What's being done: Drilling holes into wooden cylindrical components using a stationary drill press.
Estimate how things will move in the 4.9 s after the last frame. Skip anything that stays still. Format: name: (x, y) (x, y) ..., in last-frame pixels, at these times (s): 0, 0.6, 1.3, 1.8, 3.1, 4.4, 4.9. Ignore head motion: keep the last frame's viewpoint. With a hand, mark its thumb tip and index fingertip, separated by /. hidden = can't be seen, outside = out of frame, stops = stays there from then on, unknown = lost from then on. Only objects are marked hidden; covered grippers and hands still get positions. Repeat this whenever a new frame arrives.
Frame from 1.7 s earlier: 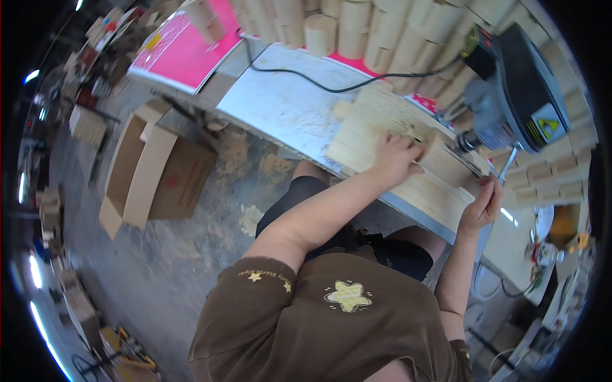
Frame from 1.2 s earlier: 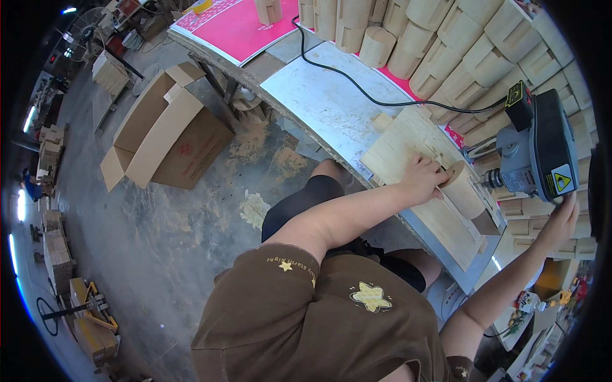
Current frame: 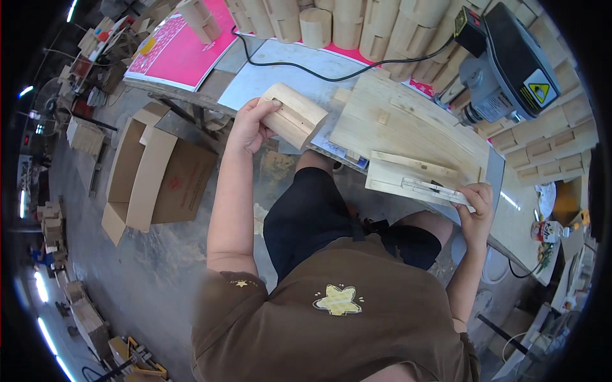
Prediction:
slotted wooden cylinder: (293, 116) (292, 94) (225, 61) outside outside stops
slotted wooden cylinder: (316, 28) (316, 28) (316, 28) (316, 28) (316, 28) (377, 159) (376, 190)
wooden drilling jig: (421, 182) (425, 178) (441, 181) (436, 183) (431, 182) (439, 173) (436, 204)
left hand: (279, 100)/(277, 99) (300, 110)/(278, 84) (237, 77)/(213, 68) outside/(161, 3) (309, 30)/(294, 16) (381, 154)/(375, 131) (388, 188)/(385, 168)
right hand: (457, 203)/(461, 190) (457, 196)/(462, 181) (466, 191)/(472, 180) (466, 200)/(470, 191) (462, 206)/(467, 193) (460, 181)/(464, 169) (464, 201)/(464, 187)

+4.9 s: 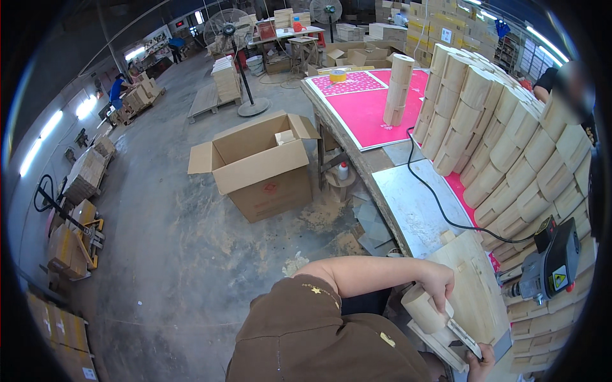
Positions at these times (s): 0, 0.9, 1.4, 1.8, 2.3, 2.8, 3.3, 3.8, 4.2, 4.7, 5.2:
slotted wooden cylinder: (426, 308) (432, 325) (463, 314) (465, 312) (465, 312) (465, 312) (465, 311) (466, 311) (465, 315) (465, 315) (478, 299)
wooden drilling jig: (449, 346) (441, 350) (467, 337) (470, 337) (470, 338) (470, 338) (471, 338) (472, 338) (470, 341) (472, 341) (483, 326)
left hand: (437, 310)/(441, 298) (462, 274)/(461, 279) (467, 293)/(467, 285) (442, 315)/(457, 292) (437, 312)/(457, 294) (441, 311)/(457, 292) (438, 309)/(457, 294) (439, 308)/(458, 293) (439, 310)/(457, 296) (439, 309)/(458, 295) (456, 298)/(471, 281)
right hand: (470, 352)/(476, 343) (450, 351)/(457, 342) (472, 339)/(480, 335) (476, 341)/(484, 337) (470, 349)/(491, 341) (470, 348)/(493, 341) (458, 343)/(497, 345) (457, 345)/(494, 343) (459, 348)/(494, 346) (458, 352)/(492, 352) (470, 339)/(504, 336)

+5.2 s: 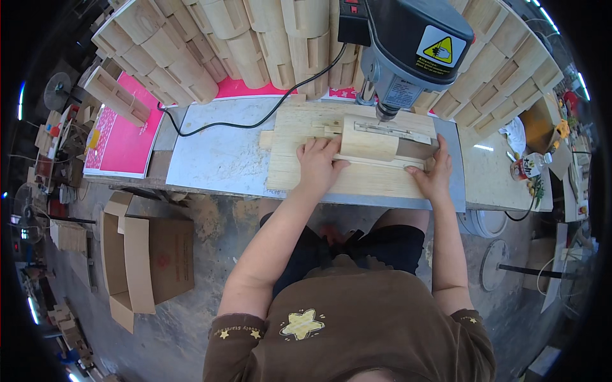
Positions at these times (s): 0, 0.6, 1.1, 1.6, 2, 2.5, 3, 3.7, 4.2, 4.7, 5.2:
slotted wooden cylinder: (369, 139) (358, 136) (359, 137) (368, 134) (366, 131) (370, 130) (390, 136) (374, 138) (384, 134) stops
wooden drilling jig: (405, 152) (394, 147) (397, 148) (404, 140) (402, 141) (406, 139) (427, 146) (411, 145) (415, 145) stops
metal drill press feed handle: hidden hidden hidden (459, 110) (443, 109) (453, 99) (448, 102) (439, 106) (438, 108) hidden hidden
left hand: (346, 165)/(340, 138) (335, 162)/(332, 136) (337, 161)/(333, 140) (343, 162)/(336, 149) (344, 158)/(340, 133) (347, 158)/(343, 132) (365, 161)/(361, 142) (349, 164)/(345, 144) (362, 159)/(359, 136) (365, 157)/(363, 131) (370, 154)/(359, 132)
right hand: (409, 170)/(439, 135) (413, 152)/(438, 118) (466, 26)/(457, 28) (468, 124)/(462, 116) (443, 132)/(438, 119) (457, 115)/(455, 104) (471, 32)/(462, 23) (444, 129)/(439, 126) (433, 130)/(427, 122) (467, 27)/(466, 21) (431, 140)/(432, 126)

